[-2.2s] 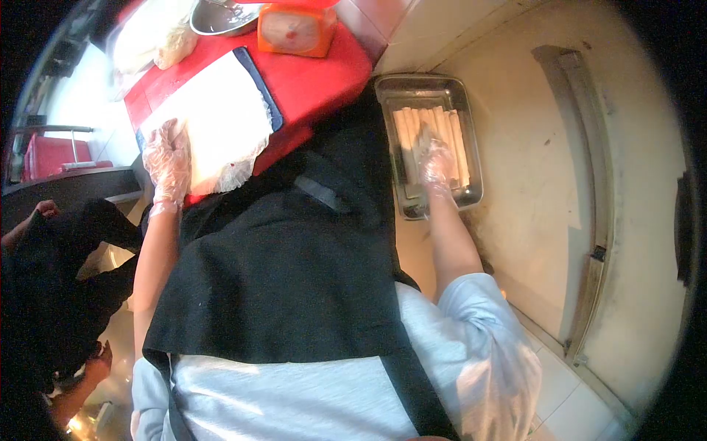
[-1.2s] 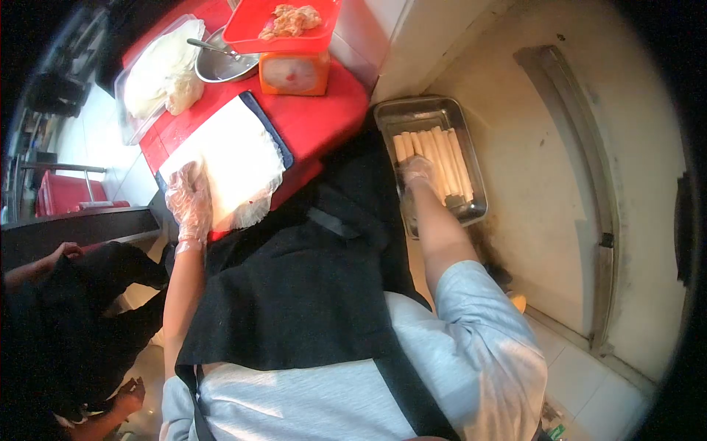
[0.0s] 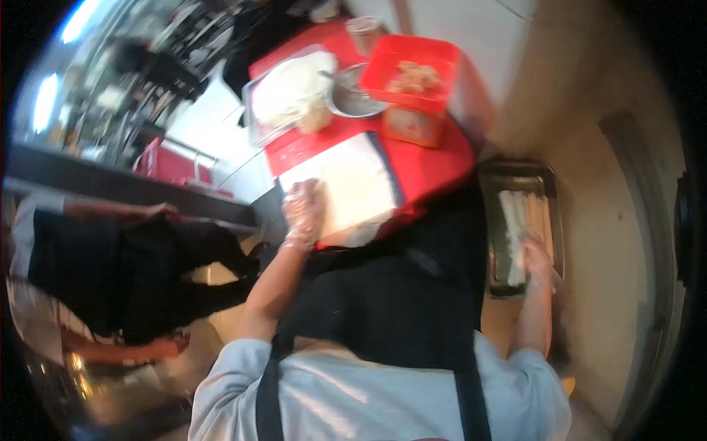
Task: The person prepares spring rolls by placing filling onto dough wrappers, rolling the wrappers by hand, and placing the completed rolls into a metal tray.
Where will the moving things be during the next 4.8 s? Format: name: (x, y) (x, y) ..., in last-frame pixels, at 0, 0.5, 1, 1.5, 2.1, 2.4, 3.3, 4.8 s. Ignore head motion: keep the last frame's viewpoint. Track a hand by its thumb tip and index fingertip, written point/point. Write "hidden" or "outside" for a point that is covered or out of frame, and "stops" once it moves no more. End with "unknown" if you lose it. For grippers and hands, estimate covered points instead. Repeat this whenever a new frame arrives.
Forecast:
bunch of spring rolls: (515, 237) (332, 162) (252, 103) (252, 103) (252, 103) (252, 103) (252, 103) hidden
spring roll dough wrapper: (353, 198) (353, 198) (353, 198) (340, 202) (314, 193) (329, 196) (300, 206) (300, 206)
portion of meat filling: (414, 77) (414, 77) (414, 77) (414, 77) (414, 77) (414, 77) (409, 80) (347, 202)
left hand: (318, 190)/(315, 182) (318, 194)/(314, 186) (316, 196)/(314, 184) (313, 190)/(306, 180) (263, 200)/(276, 187) (293, 202)/(290, 189) (309, 216)/(305, 208) (350, 211)/(345, 196)
right hand: (520, 235)/(516, 223) (322, 144)/(322, 131) (321, 143)/(320, 138) (364, 200)/(363, 169) (334, 145)/(333, 121) (366, 159)/(361, 143) (397, 90)/(402, 81) (355, 208)/(339, 196)

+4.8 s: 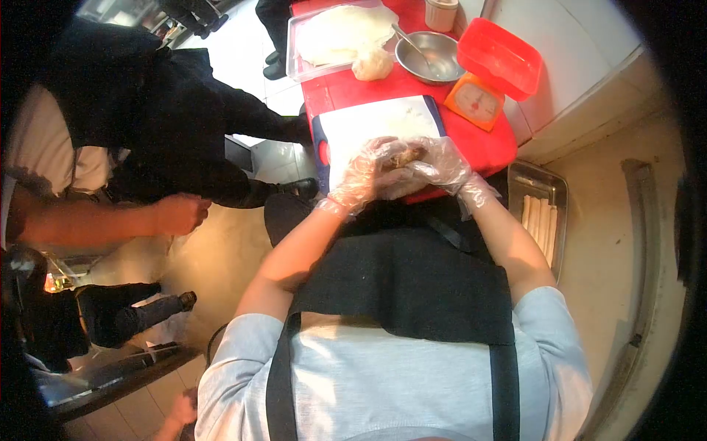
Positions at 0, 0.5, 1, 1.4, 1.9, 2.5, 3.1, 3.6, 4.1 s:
portion of meat filling: (405, 157) (396, 156) (381, 161) (370, 165) (361, 167) (386, 161) (400, 157) (408, 156) (395, 159)
left hand: (403, 166)/(401, 150) (383, 167)/(384, 154) (377, 168)/(374, 150) (365, 169)/(369, 162) (361, 177)/(359, 160) (372, 169)/(372, 147) (391, 168)/(389, 143) (407, 156)/(409, 154) (374, 164)/(374, 159)
right hand: (412, 164)/(399, 147) (403, 164)/(404, 142) (393, 165)/(389, 153) (378, 164)/(378, 159) (371, 171)/(374, 163) (399, 166)/(394, 153) (415, 161)/(408, 146) (419, 157)/(420, 152) (418, 157)/(417, 150)

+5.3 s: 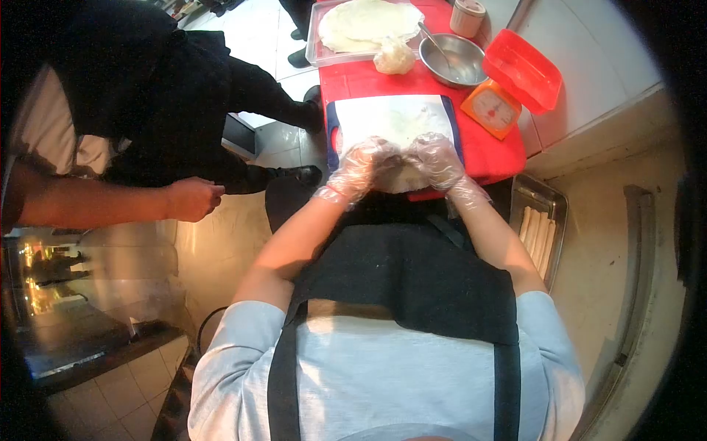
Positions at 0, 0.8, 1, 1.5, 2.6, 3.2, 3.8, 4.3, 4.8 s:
spring roll dough wrapper: (399, 143) (396, 129) (397, 131) (395, 144) (382, 145) (389, 147) (401, 146) (396, 157) (390, 157)
left hand: (391, 160)/(392, 146) (372, 131)/(367, 121) (393, 147)/(390, 135) (398, 165)/(387, 153) (377, 122)/(388, 110) (401, 118)/(409, 117) (404, 126)/(405, 122) (402, 160)/(400, 155) (359, 165)/(359, 163)
right hand: (407, 164)/(405, 151) (423, 120)/(428, 117) (400, 146)/(405, 138) (402, 158)/(410, 150) (404, 162)/(402, 148) (417, 160)/(415, 147) (425, 163)/(421, 151) (401, 166)/(408, 160) (428, 160)/(423, 151)

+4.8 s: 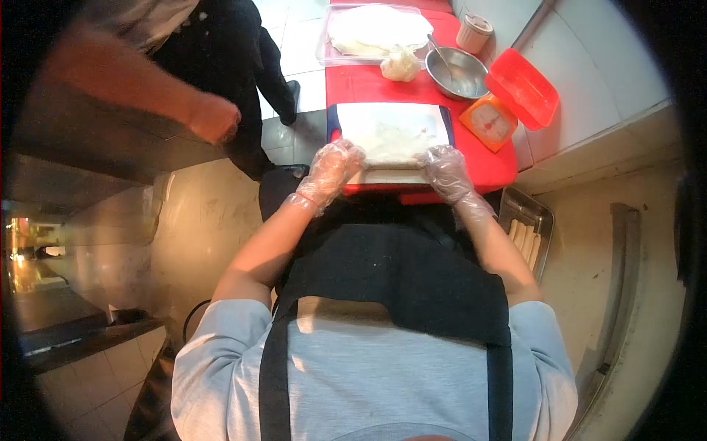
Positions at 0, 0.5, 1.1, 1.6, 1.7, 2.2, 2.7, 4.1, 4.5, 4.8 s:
spring roll dough wrapper: (393, 154) (396, 141) (400, 139) (392, 141) (390, 138) (391, 136) (383, 134) (375, 134) (385, 136) (374, 132)
left hand: (358, 163)/(358, 161) (386, 158)/(385, 153) (391, 145)/(389, 140) (392, 160)/(398, 137) (393, 169)/(396, 137) (403, 175)/(395, 134) stops
right hand: (425, 165)/(420, 156) (405, 158)/(403, 154) (407, 148)/(402, 140) (403, 141)/(403, 140) (406, 142)/(407, 142) (409, 51)/(414, 50) (436, 54)/(444, 43) (380, 115)/(378, 106) (413, 98)/(410, 108) (376, 100)/(374, 111)

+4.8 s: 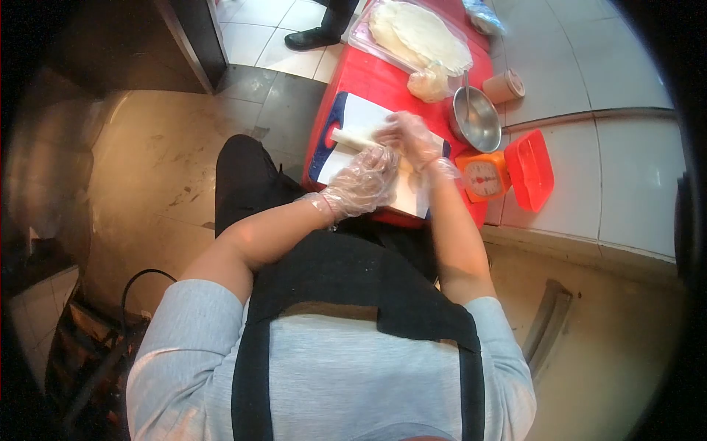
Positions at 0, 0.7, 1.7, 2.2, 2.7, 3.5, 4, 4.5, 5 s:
spring roll dough wrapper: (378, 143) (384, 149) (392, 141) (409, 126) (436, 134) (451, 192) (445, 187) (445, 184) (444, 192)
left hand: (388, 194)/(397, 157) (390, 197)/(399, 157) (376, 139)/(381, 128) (397, 112)/(395, 102) (466, 122)/(457, 123) (442, 194)/(445, 187) (453, 197)/(456, 167) (457, 179)/(459, 164) (456, 198)/(452, 178)
right hand: (395, 112)/(385, 119) (431, 121)/(419, 120) (406, 152)/(407, 148) (427, 141)/(430, 135) (455, 150)/(446, 128) (465, 226)/(479, 193) (462, 209)/(470, 206) (471, 187)/(481, 183) (471, 209)/(475, 209)

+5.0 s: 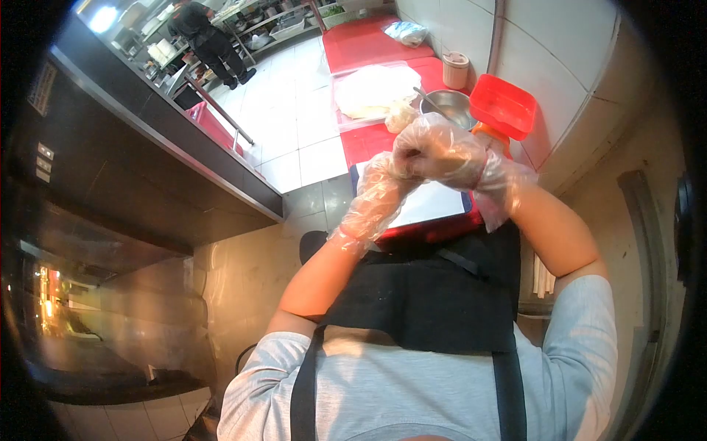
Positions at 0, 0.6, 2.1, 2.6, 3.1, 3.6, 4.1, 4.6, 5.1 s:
spring roll dough wrapper: (400, 172) (401, 173) (398, 164) (394, 177) (398, 176) (403, 178) (412, 176) (417, 170) (414, 182)
left hand: (424, 171)/(417, 162) (422, 186)/(421, 169) (422, 175)/(417, 174) (429, 190)/(411, 160) (428, 180)/(420, 166) (424, 193)/(427, 172) (428, 176)/(431, 166) (328, 188)/(319, 182) (403, 190)/(405, 176)
right hand: (405, 165)/(407, 164) (410, 184)/(394, 177) (425, 194)/(400, 148) (396, 181)/(396, 174) (397, 168)/(397, 162) (411, 204)/(392, 177) (407, 202)/(393, 161) (469, 160)/(469, 147) (423, 191)/(423, 177)

